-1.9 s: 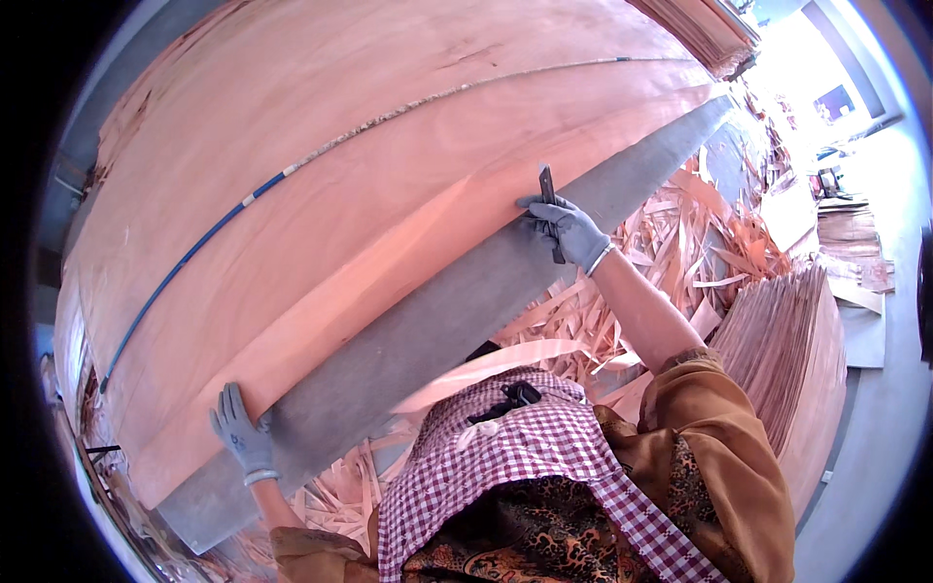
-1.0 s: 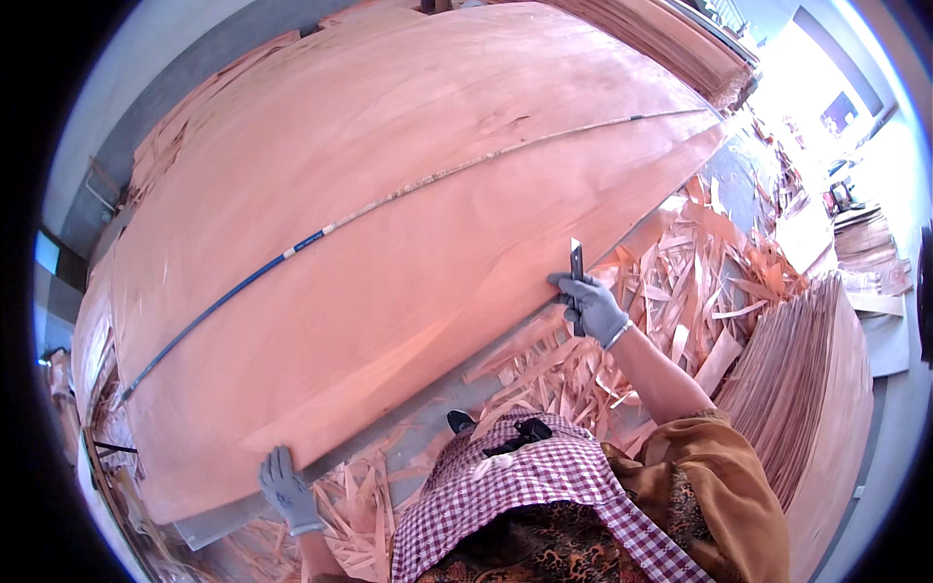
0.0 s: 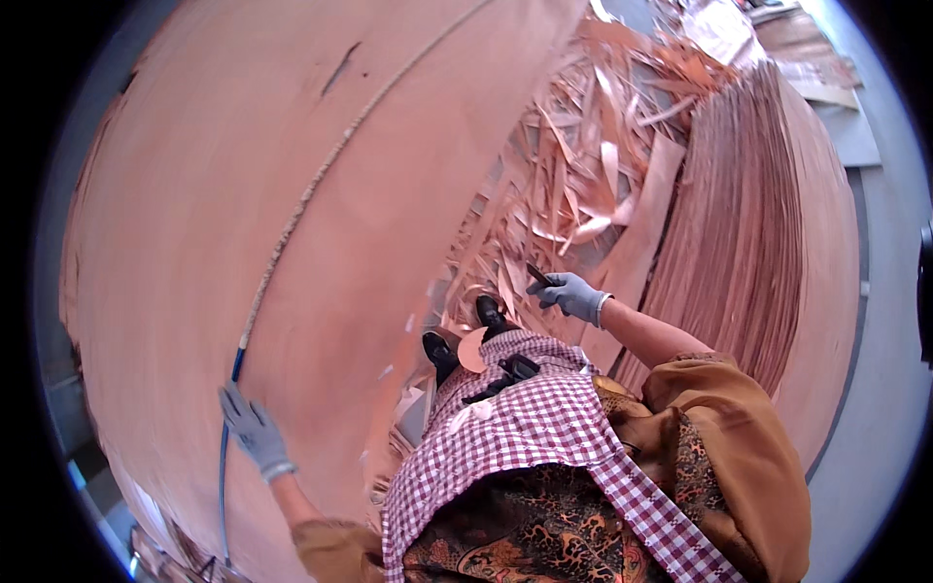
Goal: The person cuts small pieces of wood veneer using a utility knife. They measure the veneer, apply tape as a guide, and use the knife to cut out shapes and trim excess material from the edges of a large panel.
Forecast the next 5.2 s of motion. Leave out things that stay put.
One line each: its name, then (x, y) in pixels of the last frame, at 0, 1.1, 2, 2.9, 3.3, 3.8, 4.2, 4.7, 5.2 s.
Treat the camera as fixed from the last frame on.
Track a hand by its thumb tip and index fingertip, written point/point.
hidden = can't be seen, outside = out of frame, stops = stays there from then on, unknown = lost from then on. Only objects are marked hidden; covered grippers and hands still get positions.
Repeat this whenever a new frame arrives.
black utility knife: (539, 277) (560, 352) (585, 248) (564, 224) (651, 302) (524, 217) (500, 190) (493, 230) (577, 223)
long narrow veneer strip: hidden (603, 208) (603, 208) (572, 188) (644, 254) (615, 190) (615, 190) (615, 190) hidden
diamond-shaped veneer scrap: hidden hidden hidden hidden hidden (514, 168) (508, 161) (500, 176) (555, 174)
left hand: (249, 404)/(233, 388) (280, 213)/(275, 188) unknown
right hand: (538, 297)/(529, 293) (548, 364)/(548, 362) (576, 253)/(573, 251) (556, 232)/(553, 225) (648, 306)/(646, 299) (528, 223)/(526, 224) (505, 198)/(501, 193) (491, 236)/(486, 238) (567, 231)/(564, 222)

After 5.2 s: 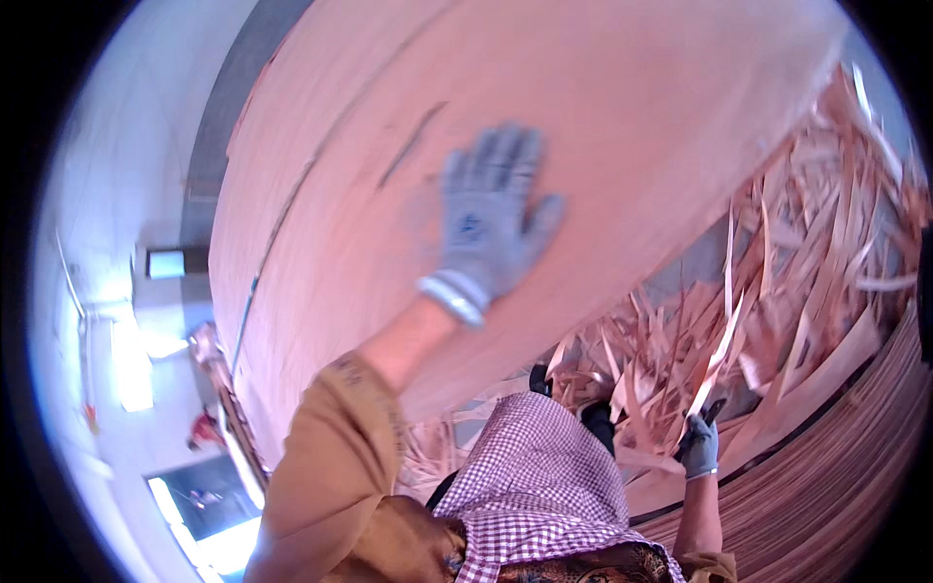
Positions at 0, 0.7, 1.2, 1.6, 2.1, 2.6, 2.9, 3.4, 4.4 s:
black utility knife: (711, 412) (660, 219) (530, 136) (518, 150) (524, 95) (511, 61) (513, 70) (475, 91) (479, 35)
diamond-shaped veneer scrap: (717, 357) (437, 220) (398, 203) (404, 213) (422, 201) (437, 178) (422, 196) (382, 222) (444, 173)
left hand: (551, 207)/(524, 141) (377, 279)/(385, 267) (346, 330)/(340, 317) (409, 314)/(372, 295) (418, 257)/(387, 238) (423, 259)/(384, 242) (409, 272)/(373, 263) (380, 289)/(362, 274) (418, 338)/(375, 327)
right hand: (695, 416)/(701, 401) (668, 252)/(650, 206) (552, 134)/(496, 97) (533, 148)/(507, 132) (537, 115)/(510, 91) (527, 75)/(523, 67) (522, 85)/(511, 77) (491, 102)/(487, 93) (489, 66)/(489, 67)

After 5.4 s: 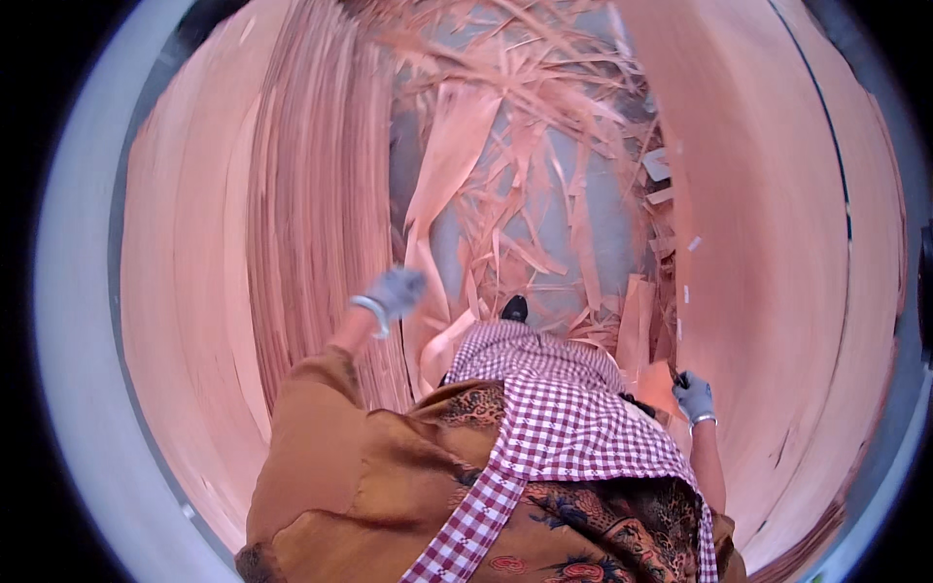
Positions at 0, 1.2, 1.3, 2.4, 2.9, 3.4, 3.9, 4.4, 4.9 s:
black utility knife: (676, 377) (543, 100) (543, 97) (495, 96) (506, 101) (553, 117) (610, 75) (602, 51) (706, 346)
wide veneer patch piece: hidden (564, 102) (564, 102) (564, 102) (564, 102) (545, 102) (572, 60) outside (740, 208)
left hand: (421, 284)/(424, 278) (262, 239)/(234, 224) (259, 237)/(234, 221) unknown
right hand: (676, 390)/(680, 387) (552, 104)/(547, 107) (553, 101)/(550, 104) (496, 98)/(497, 99) (506, 104)/(503, 106) (555, 118)/(553, 119) (597, 76)/(609, 73) (620, 66)/(607, 36) (701, 359)/(718, 353)

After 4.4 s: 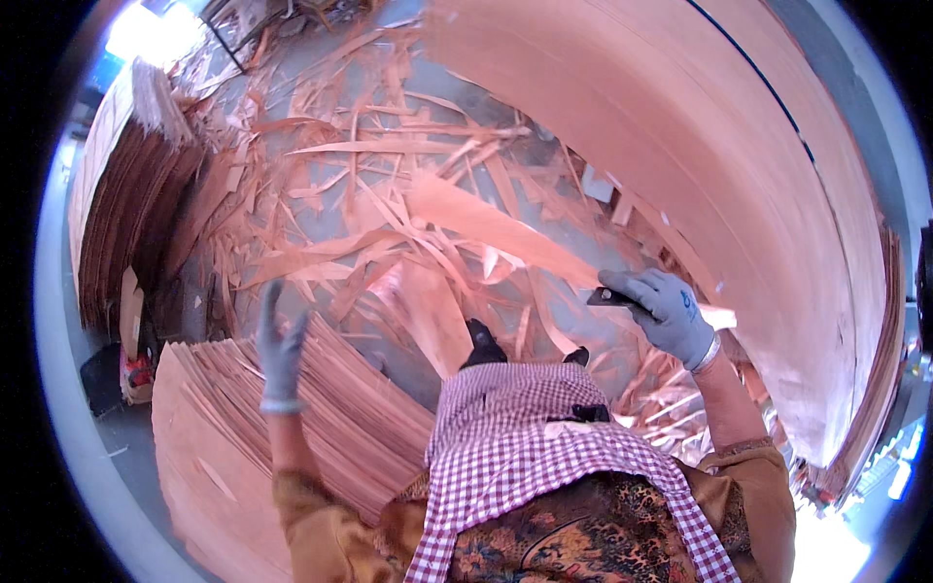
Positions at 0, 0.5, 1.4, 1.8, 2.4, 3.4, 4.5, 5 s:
black utility knife: (612, 297) (769, 398) (762, 520) (832, 416) (818, 350) (841, 360) (823, 330) (836, 347)
wide veneer patch piece: (525, 240) (778, 363) (877, 294) (827, 302) (840, 307) (849, 317) stops
left hand: (301, 313)/(276, 283) (719, 325)/(729, 315) (841, 246)/(850, 247) (790, 239)/(801, 235) (800, 242)/(793, 222) (816, 288)/(817, 273) (839, 315)/(844, 297) (833, 316)/(837, 305)
right hand: (638, 301)/(607, 273) (769, 407)/(778, 396) (760, 515)/(761, 517) (827, 417)/(827, 410) (822, 359)/(823, 351) (841, 369)/(843, 364) (827, 342)/(824, 340) (842, 353)/(842, 352)

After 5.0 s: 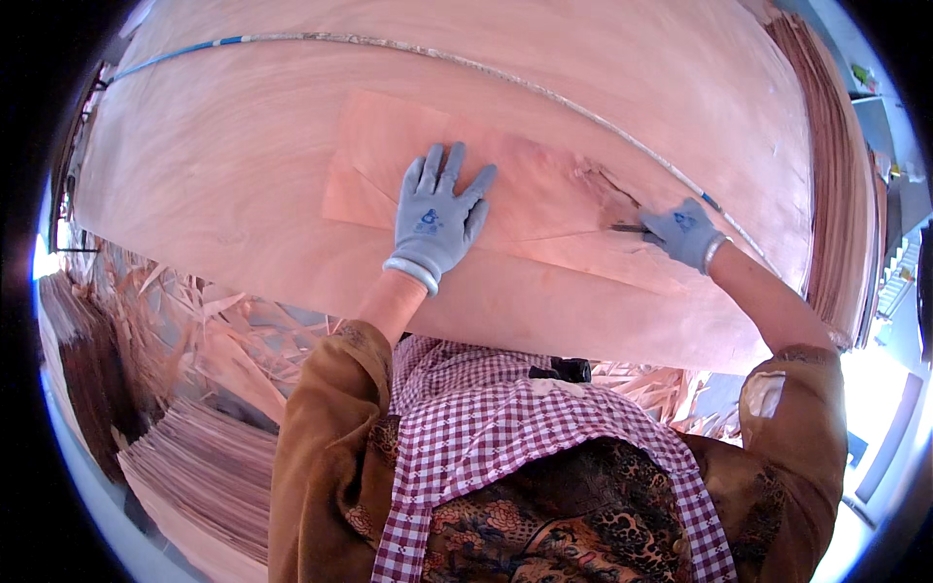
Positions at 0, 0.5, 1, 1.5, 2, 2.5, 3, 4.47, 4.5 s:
black utility knife: (630, 229) (398, 157) (510, 147) (619, 250) (615, 179) (560, 162) (511, 320) (585, 439) (588, 443)
wide veneer patch piece: (488, 189) (463, 203) (473, 199) (496, 196) (483, 188) (525, 189) (489, 218) (504, 194) (504, 194)
curled veneer offcut: hidden hidden hidden hidden hidden (622, 182) (423, 172) hidden hidden
left hand: (481, 201)/(491, 168) (485, 204)/(488, 177) (487, 203)/(496, 171) (485, 201)/(496, 170) (484, 203)/(495, 169) (473, 203)/(482, 168) (481, 204)/(489, 169) (383, 348)/(394, 342) (395, 343)/(408, 336)
right hand: (653, 236)/(654, 232) (437, 156)/(441, 153) (542, 162)/(552, 157) (628, 283)/(637, 277) (613, 196)/(616, 181) (562, 188)/(571, 161) (519, 339)/(533, 324) (577, 462)/(563, 439) (578, 466)/(565, 440)

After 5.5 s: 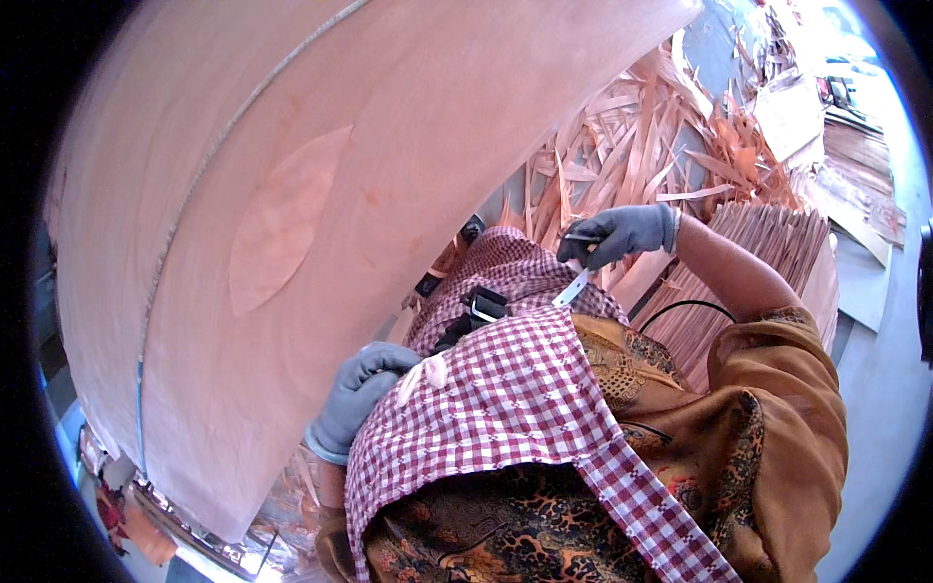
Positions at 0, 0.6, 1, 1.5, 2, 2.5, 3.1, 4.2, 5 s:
black utility knife: (583, 239) (583, 260) (620, 132) (517, 53) (357, 103) (386, 109) (329, 308) (247, 278) (321, 213)
white tape strip: (571, 289) (575, 294) (567, 199) (457, 91) (349, 131) (377, 132) (304, 322) (334, 285) (374, 277)
left hand: (396, 378)/(416, 368) (401, 335)/(416, 318) (329, 269)/(336, 254) (331, 190)/(322, 169) (349, 177)/(336, 152) (354, 165)/(367, 133) (310, 224)/(295, 195) (268, 318)/(247, 300) (290, 308)/(266, 286)
right hand: (589, 266)/(573, 263) (588, 289)/(580, 282) (612, 142)/(591, 127) (495, 96)/(489, 92) (362, 133)/(367, 127) (399, 137)/(410, 140) (324, 333)/(323, 312) (262, 292)/(270, 280) (334, 245)/(338, 236)

